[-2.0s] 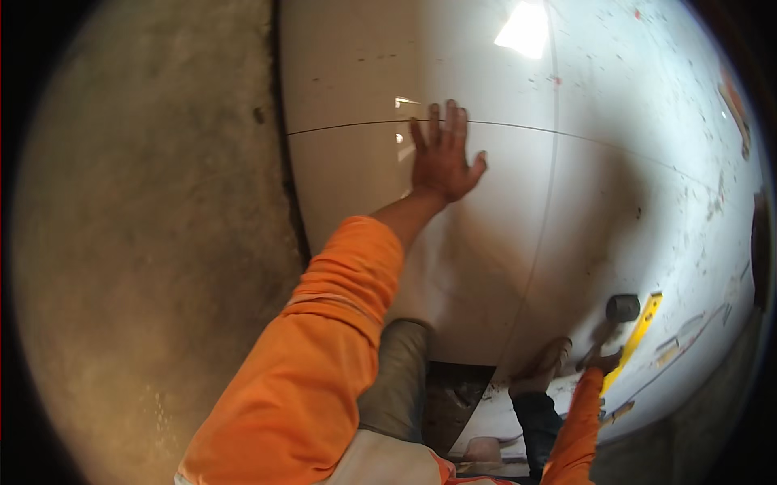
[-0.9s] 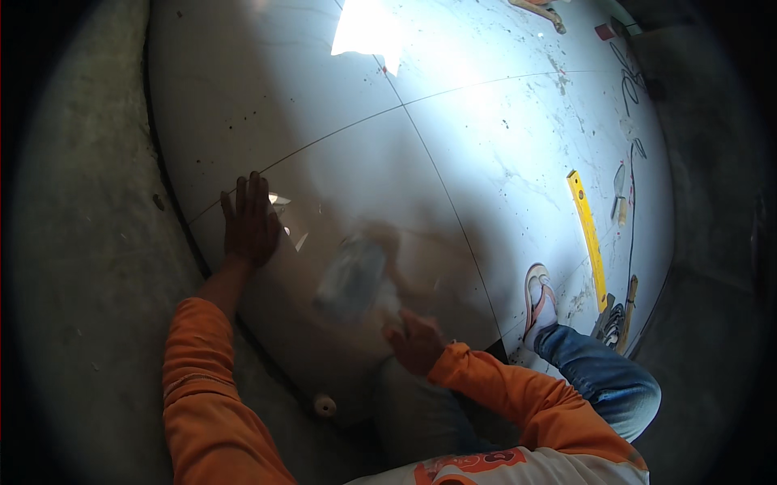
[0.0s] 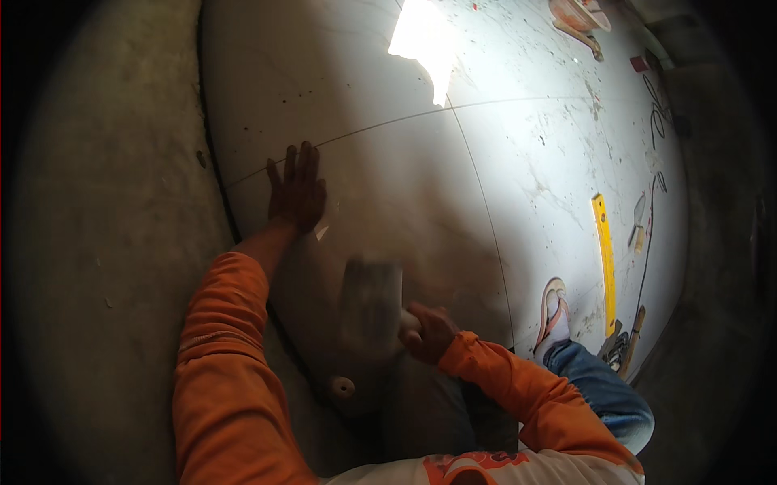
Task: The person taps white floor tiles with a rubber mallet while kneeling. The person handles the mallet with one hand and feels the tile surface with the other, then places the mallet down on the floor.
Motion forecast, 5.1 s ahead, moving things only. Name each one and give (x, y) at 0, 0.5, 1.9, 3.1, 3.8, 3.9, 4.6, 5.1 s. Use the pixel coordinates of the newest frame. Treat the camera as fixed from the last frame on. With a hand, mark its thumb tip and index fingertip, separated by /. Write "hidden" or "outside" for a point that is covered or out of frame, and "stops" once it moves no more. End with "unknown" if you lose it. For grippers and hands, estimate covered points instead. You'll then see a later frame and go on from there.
rubber mallet with wooden handle: (382, 312) (431, 247) (413, 315) (424, 281) (443, 328) (423, 318) (429, 277) (423, 297)
right hand: (400, 310)/(413, 310) (433, 285)/(445, 290) (428, 316)/(434, 315) (443, 320)/(447, 321) (443, 316)/(441, 304) (443, 320)/(441, 307) (445, 315)/(461, 312) (440, 316)/(448, 312)

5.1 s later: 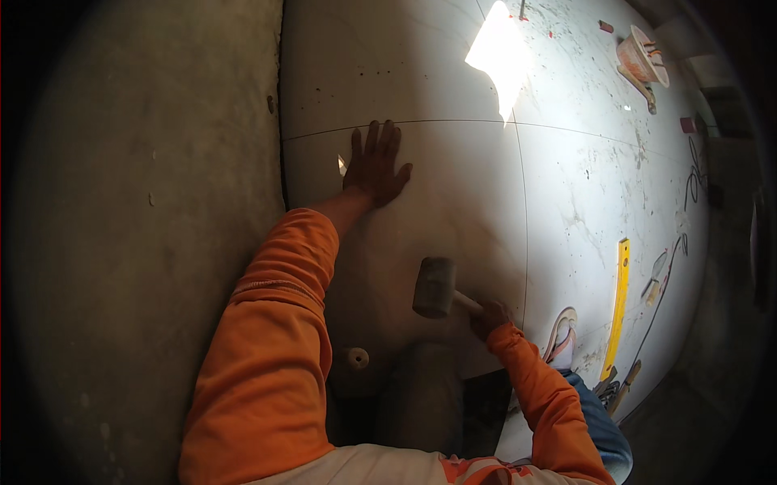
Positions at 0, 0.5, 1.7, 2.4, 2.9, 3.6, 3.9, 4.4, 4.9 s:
rubber mallet with wooden handle: (448, 293) (438, 295) (409, 305) (442, 295) (455, 300) (452, 275) (464, 274) stops
left hand: (408, 165)/(395, 128) (404, 165)/(393, 128) (402, 166)/(391, 129) (399, 164)/(388, 129) (392, 157)/(387, 124) unknown
right hand: (460, 315)/(468, 313) (451, 323)/(456, 314) (441, 324)/(447, 319) (436, 327)/(444, 323) (435, 342)/(440, 336) (446, 319)/(458, 317) (495, 349)/(518, 351) (482, 359)/(508, 359) (495, 369)/(516, 370)

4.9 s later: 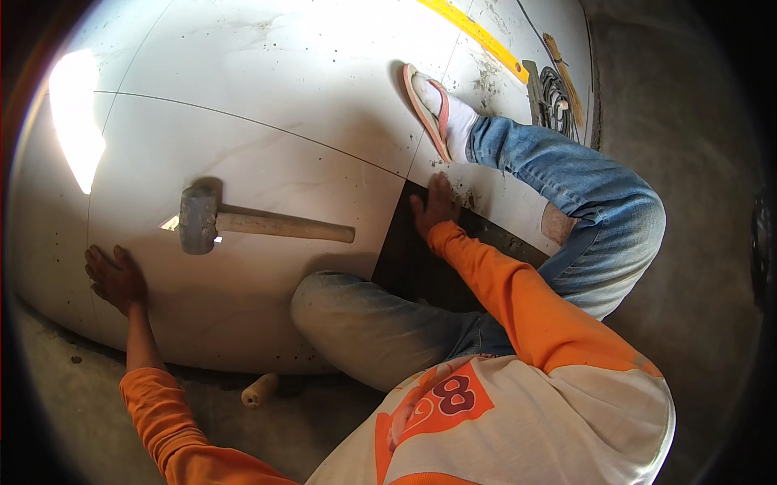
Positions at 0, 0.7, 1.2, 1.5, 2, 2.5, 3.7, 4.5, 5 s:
rubber mallet with wooden handle: (238, 222) (238, 222) (238, 222) (238, 222) (238, 222) (238, 222) (260, 210) (276, 203) (292, 209)

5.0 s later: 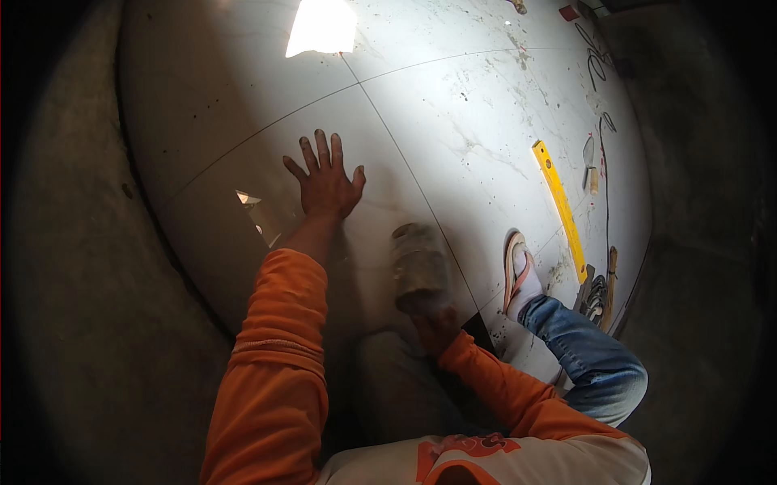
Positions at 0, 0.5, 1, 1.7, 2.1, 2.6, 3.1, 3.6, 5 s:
rubber mallet with wooden handle: (421, 278) (412, 277) (432, 293) (415, 323) (475, 320) (479, 303) (470, 302) (435, 346) (455, 316)
left hand: (357, 169)/(332, 136) (355, 167)/(332, 134) (353, 161)/(330, 129) (350, 152)/(328, 122) (360, 168)/(359, 134) (458, 308)/(452, 285) (266, 329)/(249, 324) (274, 320)/(273, 325) (299, 330)/(295, 334)
right hand: (412, 311)/(412, 295) (421, 318)/(424, 313) (426, 327)/(434, 325) (438, 336)/(441, 334) (465, 343)/(462, 352) (458, 327)/(452, 339) (455, 328)/(457, 331) (421, 372)/(426, 369) (427, 348)/(421, 351)

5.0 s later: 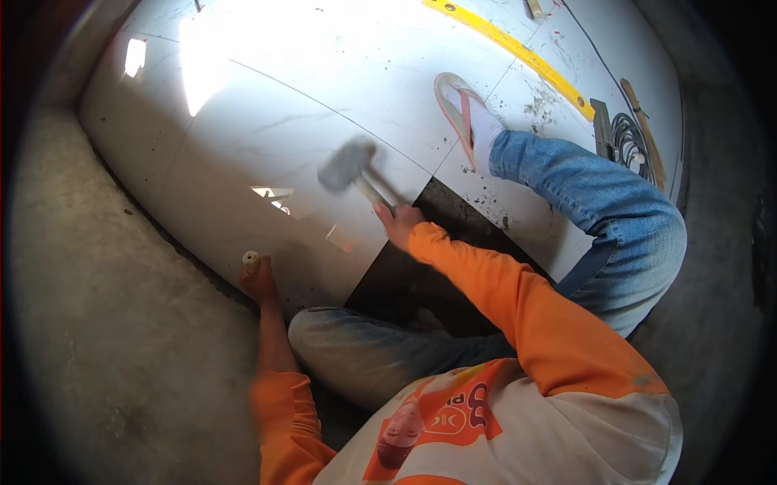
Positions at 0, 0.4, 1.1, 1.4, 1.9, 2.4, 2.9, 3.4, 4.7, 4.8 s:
rubber mallet with wooden handle: (361, 183) (356, 166) (429, 77) (433, 64) (433, 64) (433, 64) (433, 62) (435, 59) (246, 107) (210, 190)
left hand: (262, 256)/(261, 261) (265, 257)/(261, 260) (270, 251)/(246, 248) (266, 192)/(244, 206) (212, 131)/(185, 133) (235, 129)/(206, 131) (396, 145)/(381, 119) (192, 214)/(179, 229) (174, 206)/(187, 228) (174, 205)/(186, 227)
right hand: (347, 228)/(364, 238) (367, 196)/(382, 210) (418, 93)/(436, 105) (378, 115)/(384, 82) (240, 91)/(242, 63) (394, 188)/(394, 149) (447, 96)/(462, 82) (431, 85)/(452, 67) (252, 152)/(281, 149) (236, 168)/(264, 156)

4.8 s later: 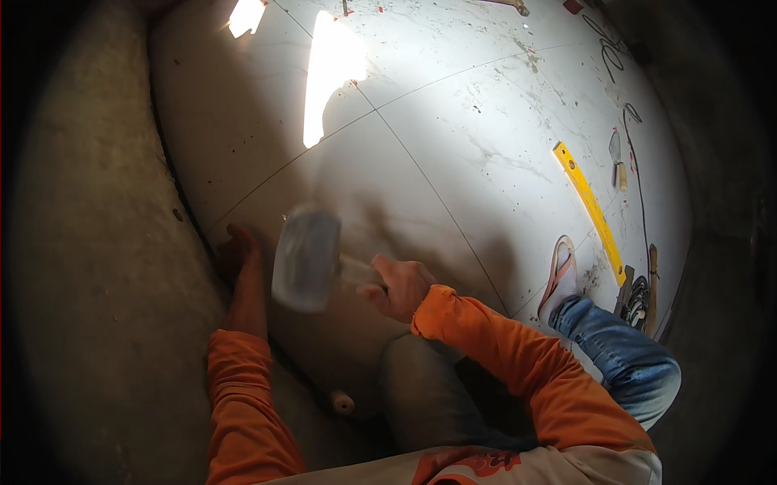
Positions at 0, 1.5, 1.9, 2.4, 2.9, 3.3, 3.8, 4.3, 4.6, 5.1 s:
rubber mallet with wooden handle: (330, 267) (515, 201) (515, 199) (495, 202) (452, 246) (412, 282) (405, 282) (414, 278) (418, 275) (393, 264)
left hand: (234, 225)/(233, 253) (483, 302)/(479, 269) (398, 154)/(377, 124) unknown
right hand: (373, 259)/(393, 252) (508, 223)/(519, 224) (508, 219)/(516, 226) (475, 250)/(477, 246) (464, 275)/(461, 290) (438, 306)/(442, 308) (433, 306)/(440, 306) (440, 300)/(448, 305) (444, 297)/(448, 305) (422, 299)/(423, 295)

